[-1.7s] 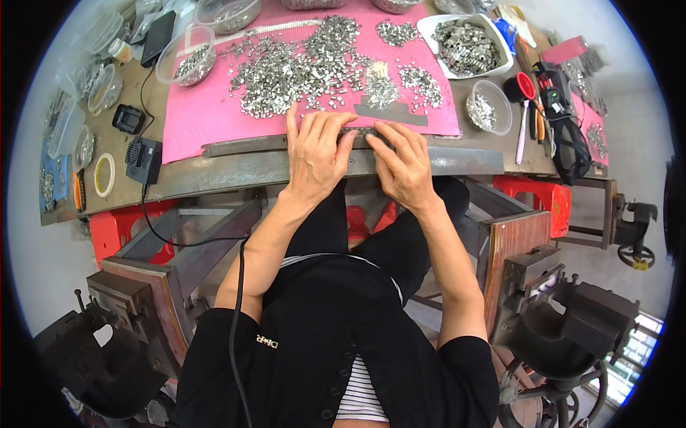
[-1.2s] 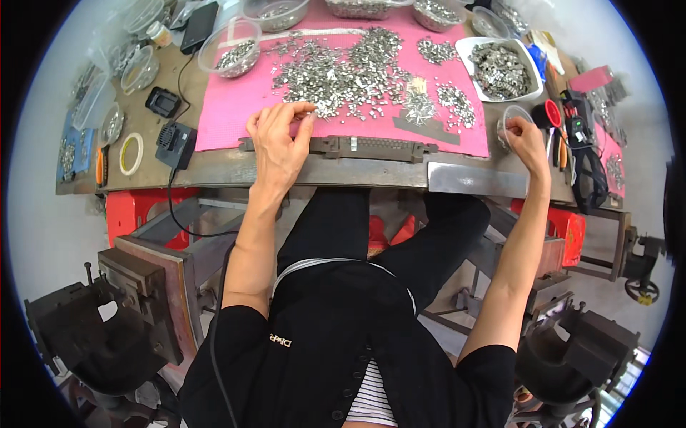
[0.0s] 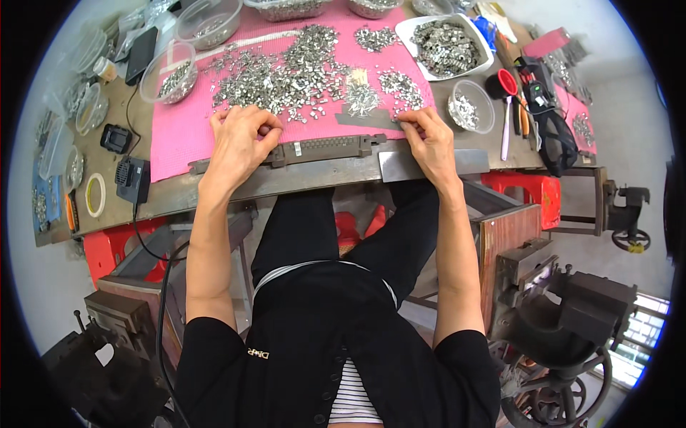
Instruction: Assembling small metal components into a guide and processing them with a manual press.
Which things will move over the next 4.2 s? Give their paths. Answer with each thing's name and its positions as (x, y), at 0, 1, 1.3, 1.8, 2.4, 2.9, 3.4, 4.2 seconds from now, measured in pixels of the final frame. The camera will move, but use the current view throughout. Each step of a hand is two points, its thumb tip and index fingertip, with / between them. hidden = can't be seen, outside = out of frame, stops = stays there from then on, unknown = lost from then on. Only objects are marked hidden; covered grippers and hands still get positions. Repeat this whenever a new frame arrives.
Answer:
small silver metal component: hidden hidden hidden hidden hidden (287, 115) (316, 141) (314, 145)
left hand: (277, 132)/(273, 131) (304, 150)/(301, 144) (301, 149)/(300, 141) (267, 134)/(268, 127) (279, 123)/(275, 117) (278, 126)/(275, 120) (263, 127)/(260, 123) (266, 138)/(263, 133)
right hand: (404, 123)/(403, 117) (401, 121)/(403, 115) (379, 132)/(385, 128) (362, 146)/(364, 140) (357, 140)/(357, 133) (294, 117)/(293, 111) (322, 138)/(323, 133) (322, 148)/(323, 143)

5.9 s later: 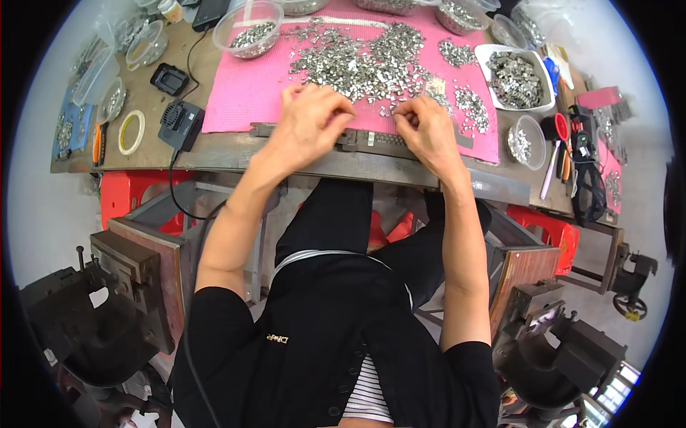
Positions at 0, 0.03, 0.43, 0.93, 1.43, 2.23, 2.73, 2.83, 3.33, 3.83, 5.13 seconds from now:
small silver metal component: (392, 113) (396, 114) (393, 138) (393, 139) (397, 140) hidden hidden hidden hidden hidden hidden
small silver metal component: hidden hidden hidden hidden hidden hidden hidden hidden (370, 101) (395, 108) (400, 140)
left hand: (347, 121)/(346, 115) (356, 125)/(356, 119) (383, 144)/(384, 136) (381, 142)/(384, 134) (387, 142)/(387, 134) (346, 117)/(358, 65) (355, 101)/(358, 92) (357, 101)/(358, 93) (357, 98)/(358, 95) (366, 109)/(366, 104) (367, 93)/(365, 88)
right hand: (395, 117)/(398, 115) (399, 118)/(402, 116) (398, 142)/(404, 136) (403, 143)/(406, 137) (405, 125)/(402, 117) (395, 107)/(394, 101) (375, 106)/(374, 101) (377, 106)/(374, 100) (377, 111)/(377, 106) (399, 111)/(401, 109) (407, 144)/(409, 140)

